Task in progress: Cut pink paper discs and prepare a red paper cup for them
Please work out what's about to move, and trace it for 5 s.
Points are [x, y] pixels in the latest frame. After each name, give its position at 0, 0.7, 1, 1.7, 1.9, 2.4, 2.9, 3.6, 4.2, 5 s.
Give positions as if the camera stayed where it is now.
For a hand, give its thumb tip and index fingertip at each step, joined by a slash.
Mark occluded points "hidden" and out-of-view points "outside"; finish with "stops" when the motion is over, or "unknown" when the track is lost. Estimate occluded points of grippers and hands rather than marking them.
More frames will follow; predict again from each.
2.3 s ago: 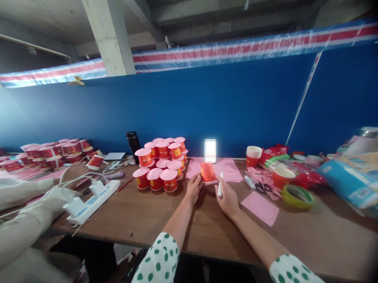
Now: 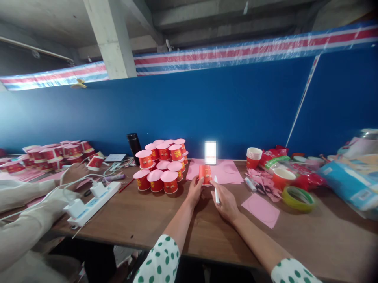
white marker pen: [216, 191] [216, 192] [216, 191] [216, 191] [216, 191] [217, 189] [228, 173] [222, 184] [218, 187] [220, 185]
right hand: [213, 192]/[209, 182] [213, 193]/[209, 182] [213, 193]/[209, 182] [213, 193]/[209, 182] [213, 193]/[209, 182] [214, 191]/[210, 181] [223, 174]/[221, 165] [219, 184]/[216, 178] [216, 189]/[212, 181] [218, 186]/[214, 180]

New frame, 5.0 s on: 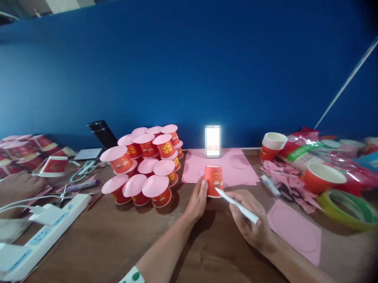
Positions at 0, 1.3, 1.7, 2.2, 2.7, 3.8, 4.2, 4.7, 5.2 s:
left hand: [206, 180]/[214, 185] [206, 180]/[214, 182] [206, 180]/[214, 181] [206, 180]/[213, 179] [205, 180]/[213, 184] [205, 181]/[212, 178] stops
right hand: [234, 206]/[227, 197] [233, 204]/[227, 197] [233, 205]/[227, 199] [231, 207]/[225, 203] [236, 204]/[229, 196] [233, 204]/[227, 197] [234, 204]/[228, 197] [237, 201]/[231, 195] [239, 199]/[233, 194]

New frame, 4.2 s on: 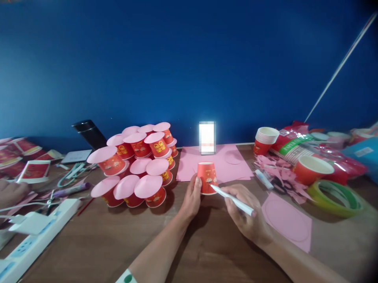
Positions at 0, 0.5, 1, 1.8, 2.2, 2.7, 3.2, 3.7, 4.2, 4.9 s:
red paper cup: [207, 178] [206, 177] [206, 177] [206, 177] [202, 176] [197, 174] [197, 174] [195, 172] [202, 175] [199, 175]
white marker pen: [233, 200] [235, 198] [237, 196] [238, 196] [240, 192] [239, 185] [228, 188] [226, 187] stops
right hand: [228, 200]/[222, 194] [231, 197]/[224, 192] [233, 195]/[227, 190] [233, 193]/[228, 191] [237, 187]/[231, 192] [234, 185]/[230, 178] [224, 193]/[221, 179] [221, 193]/[219, 180] stops

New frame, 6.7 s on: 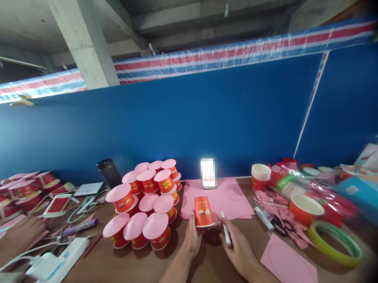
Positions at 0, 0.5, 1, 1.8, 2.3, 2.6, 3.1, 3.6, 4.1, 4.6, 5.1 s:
red paper cup: [203, 211] [203, 210] [203, 211] [204, 210] [208, 213] [212, 216] [212, 216] [212, 217] [212, 217] [212, 216] [210, 215]
white marker pen: [226, 228] [227, 227] [228, 228] [234, 239] [235, 241] [232, 240] [232, 241] [232, 241] [231, 240] [232, 240] [234, 239]
left hand: [195, 211]/[204, 210] [194, 211]/[204, 211] [195, 211]/[203, 211] [196, 210]/[203, 206] [199, 213]/[206, 214] [204, 214]/[210, 214] [205, 215]/[211, 211] [206, 215]/[212, 213] [205, 215]/[212, 212] [203, 214]/[211, 216] [201, 214]/[208, 218]
right hand: [224, 234]/[219, 217] [226, 233]/[221, 217] [225, 231]/[220, 217] [233, 241]/[225, 229] [234, 241]/[229, 238] [232, 241]/[227, 240] [231, 240]/[226, 240] stops

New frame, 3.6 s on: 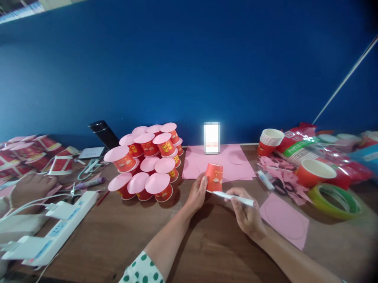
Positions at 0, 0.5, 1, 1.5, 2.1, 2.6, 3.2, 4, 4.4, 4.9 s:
red paper cup: [214, 178] [214, 178] [213, 177] [211, 176] [209, 176] stops
white marker pen: [233, 198] [232, 198] [233, 198] [235, 197] [238, 195] [238, 194] [238, 194] [241, 195] [230, 198] [228, 200]
left hand: [208, 176]/[214, 174] [207, 176]/[214, 174] [205, 175]/[212, 177] [203, 175]/[210, 179] [201, 175]/[206, 177] [200, 174]/[205, 176] [199, 174]/[205, 176] [198, 173]/[204, 175] [197, 173]/[207, 172] [196, 174]/[208, 175]
right hand: [233, 197]/[227, 198] [231, 197]/[226, 197] [232, 196]/[227, 197] [233, 195]/[229, 197] [235, 193]/[231, 197] [236, 192]/[232, 194] [235, 192]/[232, 194] [238, 195]/[232, 188] [229, 202]/[222, 189] [227, 203]/[219, 191]

